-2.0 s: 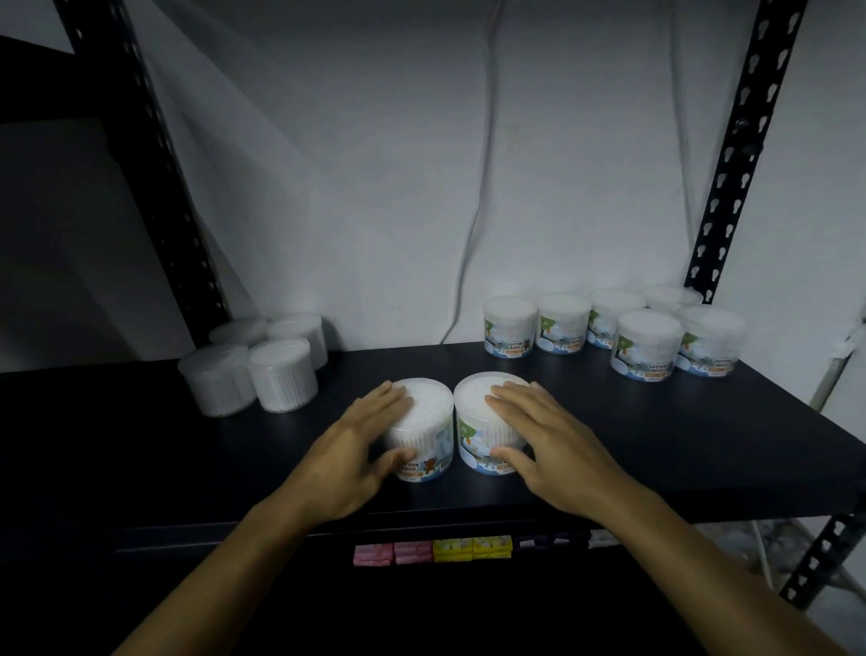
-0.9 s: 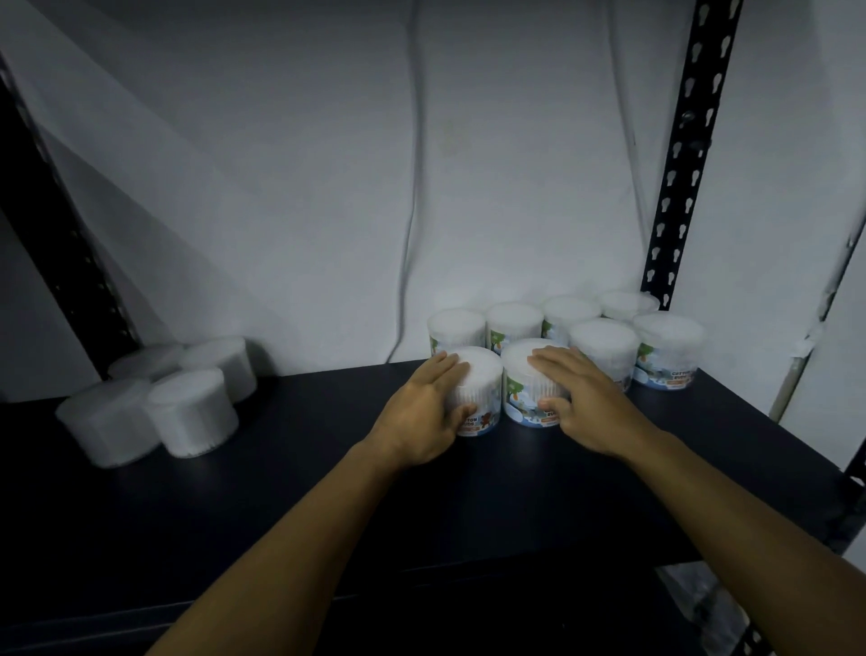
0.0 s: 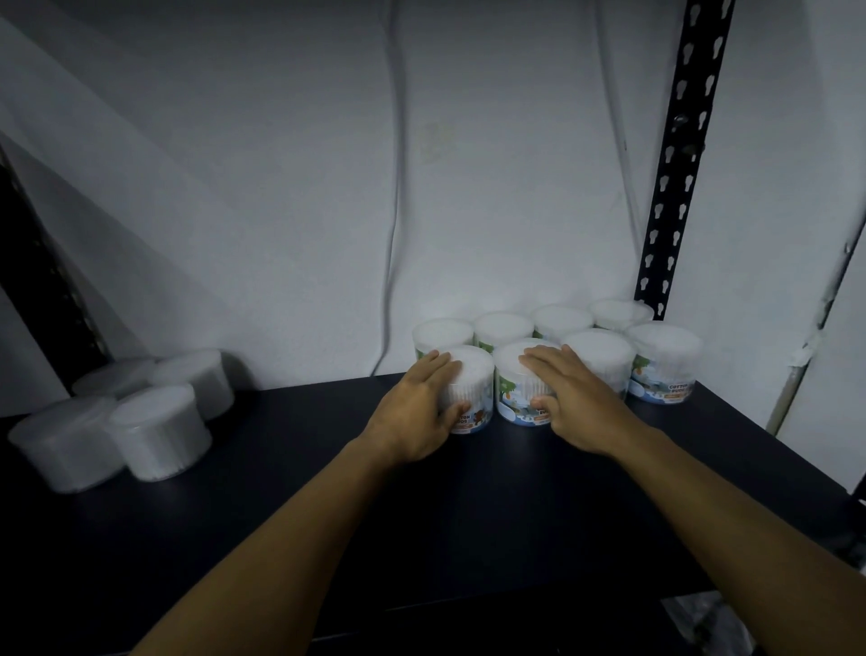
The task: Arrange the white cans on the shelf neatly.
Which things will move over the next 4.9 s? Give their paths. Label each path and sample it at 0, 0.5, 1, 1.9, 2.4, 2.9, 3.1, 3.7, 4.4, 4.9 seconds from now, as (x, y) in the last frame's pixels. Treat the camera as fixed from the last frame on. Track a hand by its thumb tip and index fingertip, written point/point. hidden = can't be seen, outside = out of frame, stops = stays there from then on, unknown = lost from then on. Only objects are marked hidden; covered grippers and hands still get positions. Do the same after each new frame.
white cotton swab can: (66, 444) (66, 444) (66, 444) (66, 444) (90, 440) (167, 484) (222, 492) (266, 506) (281, 514) (288, 511)
white cotton swab can: (160, 431) (160, 431) (160, 431) (160, 431) (148, 435) (240, 483) (298, 499) (350, 511) (364, 507) (375, 503)
left hand: (466, 400)/(456, 350) (469, 397)/(460, 350) (466, 405)/(449, 345) (137, 448)/(117, 383) (55, 455)/(62, 437) (141, 487)/(127, 488) (202, 497)/(186, 489) (252, 514)/(239, 456) (271, 542)/(273, 408) (305, 512)/(262, 404)
right hand: (534, 392)/(524, 349) (531, 392)/(523, 344) (526, 397)/(527, 340) (254, 415)/(243, 368) (147, 440)/(140, 401) (243, 483)/(229, 460) (304, 508)/(287, 481) (360, 531)/(343, 479) (326, 532)/(351, 419) (358, 523)/(364, 416)

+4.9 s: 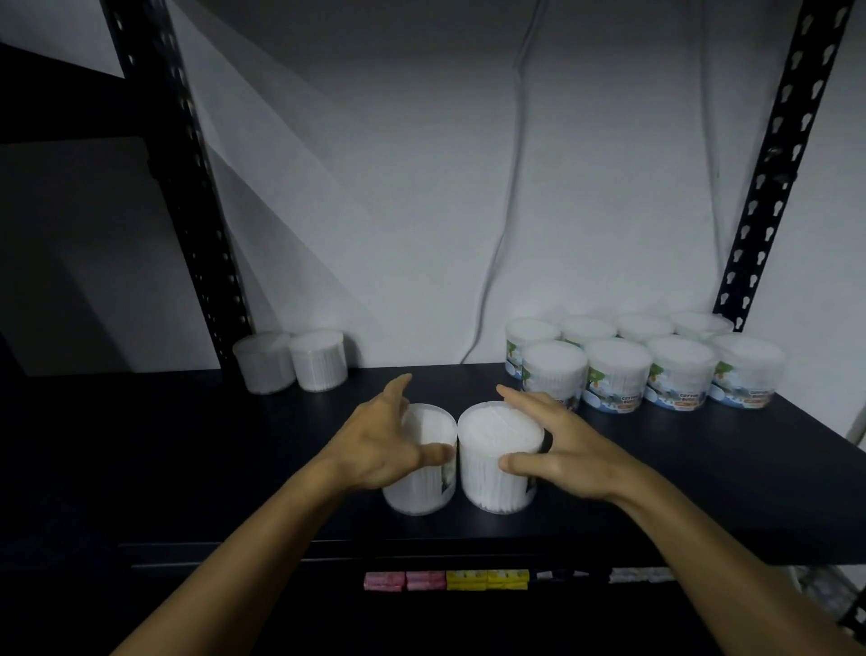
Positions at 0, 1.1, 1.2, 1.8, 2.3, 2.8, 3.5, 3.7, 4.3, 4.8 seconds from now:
left hand: (458, 450)/(410, 370) (454, 452)/(397, 376) (448, 455)/(402, 376) (447, 457)/(410, 378) (423, 466)/(440, 378) (452, 462)/(431, 368) (443, 458)/(405, 374) (443, 458)/(405, 374) (447, 464)/(408, 376) (431, 473)/(430, 422)
right hand: (499, 463)/(496, 385) (503, 464)/(503, 380) (502, 460)/(508, 379) (504, 452)/(518, 383) (497, 450)/(526, 382) (503, 454)/(524, 384) (501, 456)/(521, 385) (501, 456)/(522, 385) (503, 460)/(524, 384) (508, 470)/(505, 425)

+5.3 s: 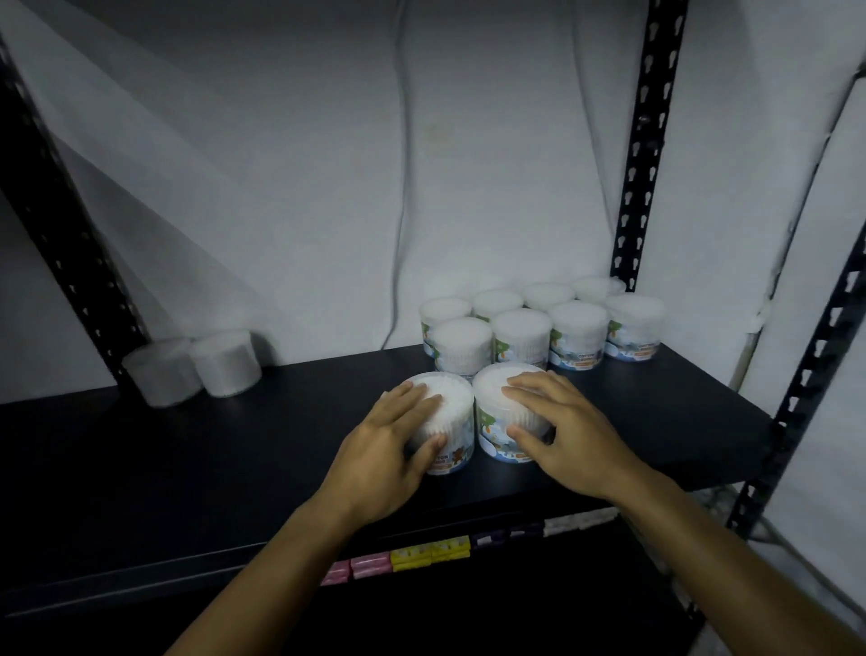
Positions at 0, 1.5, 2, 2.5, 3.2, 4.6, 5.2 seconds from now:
white cotton swab can: (441, 421) (622, 368) stops
white cotton swab can: (510, 411) (685, 360) (680, 355) stops
left hand: (442, 436)/(437, 391) (639, 368)/(626, 353) (637, 364)/(621, 350) (637, 365)/(623, 351) (641, 364)/(622, 353) (628, 357)/(599, 314) (257, 375)/(235, 340)
right hand: (510, 427)/(504, 386) (714, 380)/(688, 341) (704, 376)/(680, 336) (696, 373)/(676, 333) (702, 369)/(677, 333) (688, 354)/(676, 307) (373, 349)/(356, 319)

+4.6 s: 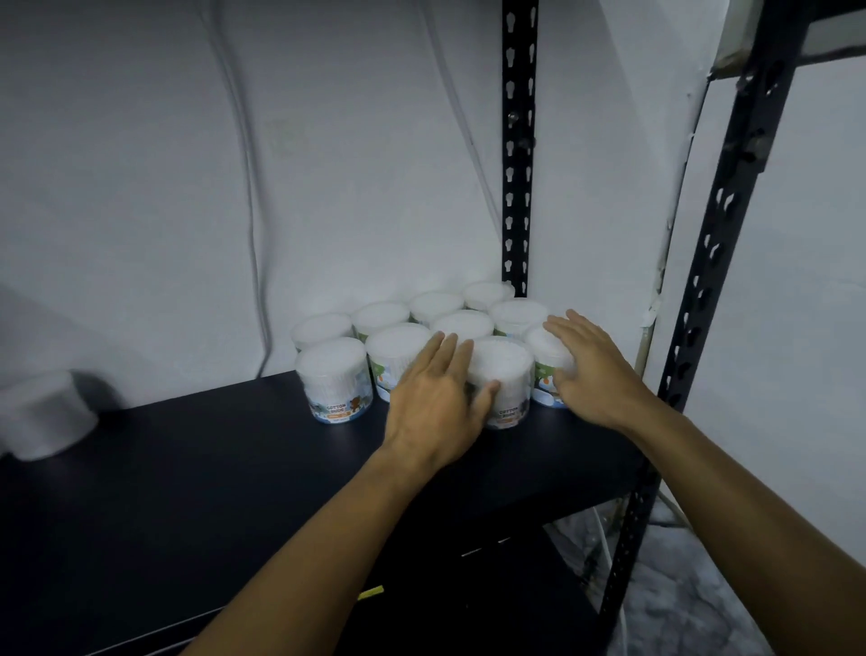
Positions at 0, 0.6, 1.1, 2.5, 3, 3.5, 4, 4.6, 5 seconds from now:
white cotton swab can: outside outside (22, 424) (194, 475) (221, 494) (217, 491) (226, 495) (226, 497) (222, 503)
white cotton swab can: (45, 415) (45, 415) (24, 420) (229, 475) (255, 492) (249, 493) (260, 491) stops
left hand: (493, 378)/(466, 330) (39, 441)/(8, 397) outside (108, 496)/(89, 492) (126, 526)/(113, 494) (95, 541)/(92, 443) (151, 522)/(134, 411) (156, 515)/(123, 421) (148, 503)/(97, 418)
right hand: (560, 366)/(547, 316) (201, 392)/(178, 356) (14, 424)/(11, 374) (217, 484)/(206, 447) (227, 521)/(235, 484) (188, 544)/(206, 455) (230, 515)/(210, 426) (210, 518)/(221, 411) (204, 504)/(247, 400)

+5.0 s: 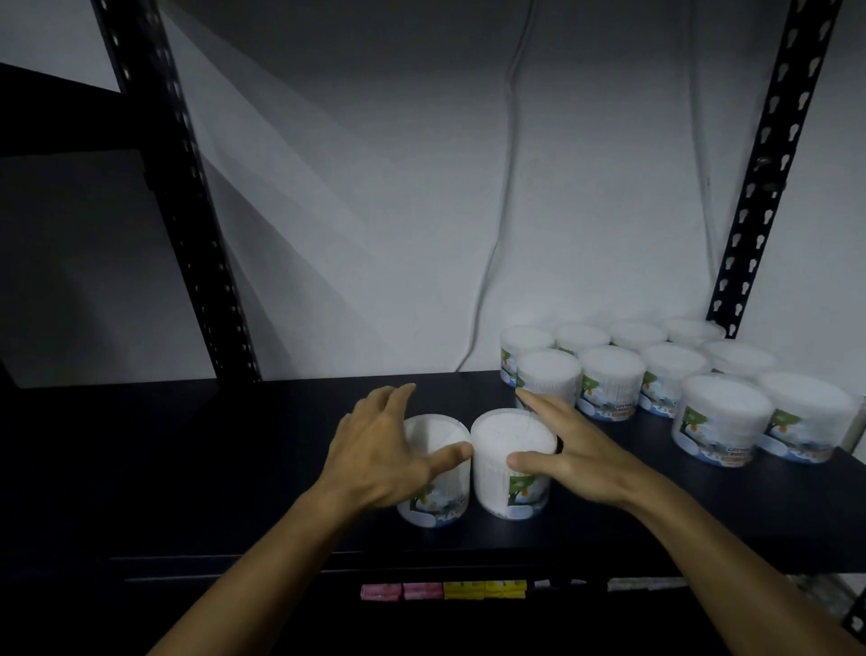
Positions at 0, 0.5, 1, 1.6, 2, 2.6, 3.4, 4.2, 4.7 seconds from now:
white cotton swab can: (433, 469) (436, 462) (439, 462) (438, 467) (438, 466) (438, 466) (522, 448) (586, 424) (587, 424)
white cotton swab can: (511, 463) (516, 466) (522, 462) (520, 461) (520, 462) (522, 462) (595, 448) (647, 423) (645, 422)
left hand: (470, 447)/(412, 377) (464, 458)/(418, 374) (457, 461)/(399, 384) (438, 467)/(399, 384) (438, 467)/(400, 382) (450, 476)/(406, 380) (529, 471)/(521, 420) (590, 441)/(580, 394) (592, 441)/(581, 393)
right hand: (507, 460)/(515, 386) (506, 467)/(525, 390) (516, 466)/(529, 395) (510, 462)/(528, 400) (511, 465)/(531, 399) (517, 476)/(535, 393) (600, 472)/(589, 428) (663, 441)/(645, 406) (661, 438)/(643, 404)

